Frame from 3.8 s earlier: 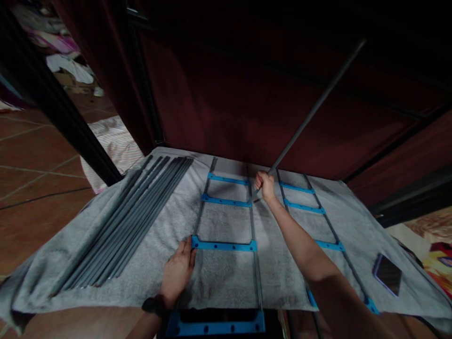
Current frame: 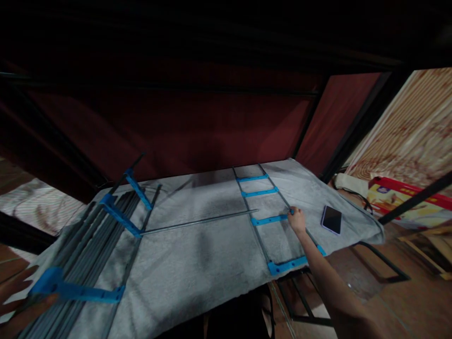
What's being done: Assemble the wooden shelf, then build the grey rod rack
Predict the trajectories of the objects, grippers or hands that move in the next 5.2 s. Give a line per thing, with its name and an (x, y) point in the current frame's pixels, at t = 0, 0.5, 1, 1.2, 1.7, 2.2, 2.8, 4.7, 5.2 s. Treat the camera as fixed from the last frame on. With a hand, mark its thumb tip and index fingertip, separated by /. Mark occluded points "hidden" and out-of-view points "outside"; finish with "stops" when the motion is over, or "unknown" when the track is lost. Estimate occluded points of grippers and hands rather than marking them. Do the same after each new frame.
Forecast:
grey ladder frame with blue crossbars: (260, 192) (259, 192) (259, 189) (264, 182) (264, 195) (264, 192) (262, 193) (265, 197) (271, 196)
long grey rod: hidden (200, 220) (198, 214) (194, 214) (194, 221) (195, 222) (191, 224) stops
right hand: (288, 214)/(287, 208) (291, 211)/(289, 212) (288, 204)/(290, 207) (291, 194)/(293, 197) (301, 209)/(300, 210) (293, 207)/(292, 207) (289, 212)/(287, 210) (256, 222)/(262, 213) (254, 205)/(254, 207)

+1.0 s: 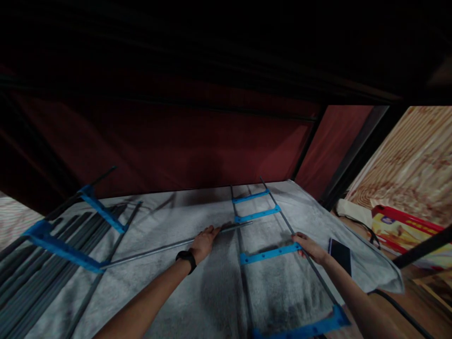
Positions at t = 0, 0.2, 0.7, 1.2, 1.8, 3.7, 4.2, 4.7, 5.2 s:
grey ladder frame with blue crossbars: (257, 215) (263, 209) (264, 225) (264, 221) (261, 223) (263, 225) (270, 224) (268, 225) (266, 226)
long grey rod: (182, 243) (178, 243) (177, 252) (177, 254) (172, 257) (169, 257) (171, 258) (169, 259) (168, 262)
left hand: (208, 239)/(221, 229) (210, 240)/(221, 231) (211, 249)/(223, 240) (212, 253)/(225, 244) (210, 254)/(223, 245) (252, 246)/(254, 242) (239, 250)/(241, 247) (228, 252)/(232, 253) (224, 254)/(230, 255)
right hand: (291, 237)/(293, 241) (295, 228)/(297, 230) (310, 253)/(308, 254) (299, 249)/(297, 248) (295, 256)/(292, 252) (252, 260)/(260, 248) (251, 235)/(250, 237) unknown

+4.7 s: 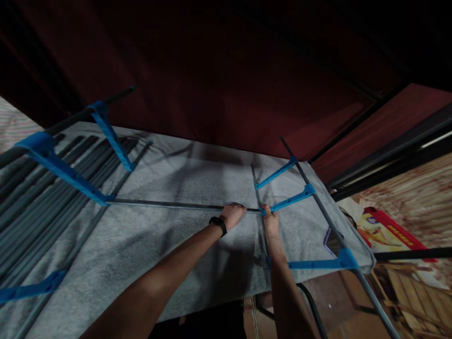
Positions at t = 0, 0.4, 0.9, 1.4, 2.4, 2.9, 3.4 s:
grey ladder frame with blue crossbars: (286, 201) (284, 201) (281, 201) (276, 190) (276, 194) hidden hidden
left hand: (244, 214)/(245, 215) (239, 215)/(243, 216) (237, 217)/(244, 215) (235, 209)/(241, 208) (208, 211)/(210, 203) stops

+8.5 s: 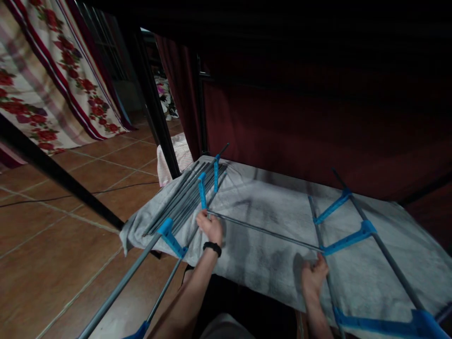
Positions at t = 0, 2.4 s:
left hand: (212, 216)/(208, 210) (214, 144)/(213, 148)
right hand: (308, 261)/(313, 250) (289, 263)/(286, 253)

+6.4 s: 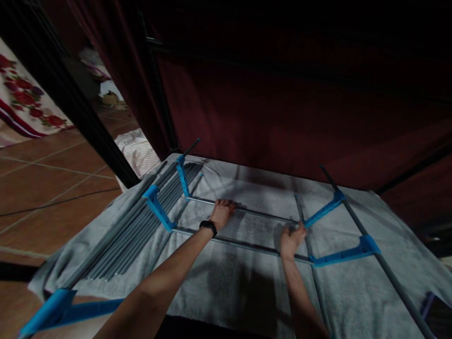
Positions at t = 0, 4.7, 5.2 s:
left hand: (235, 210)/(236, 209) (213, 206)/(211, 200) (248, 212)/(248, 210)
right hand: (283, 228)/(291, 216) (278, 227)/(276, 220) (306, 230)/(307, 224)

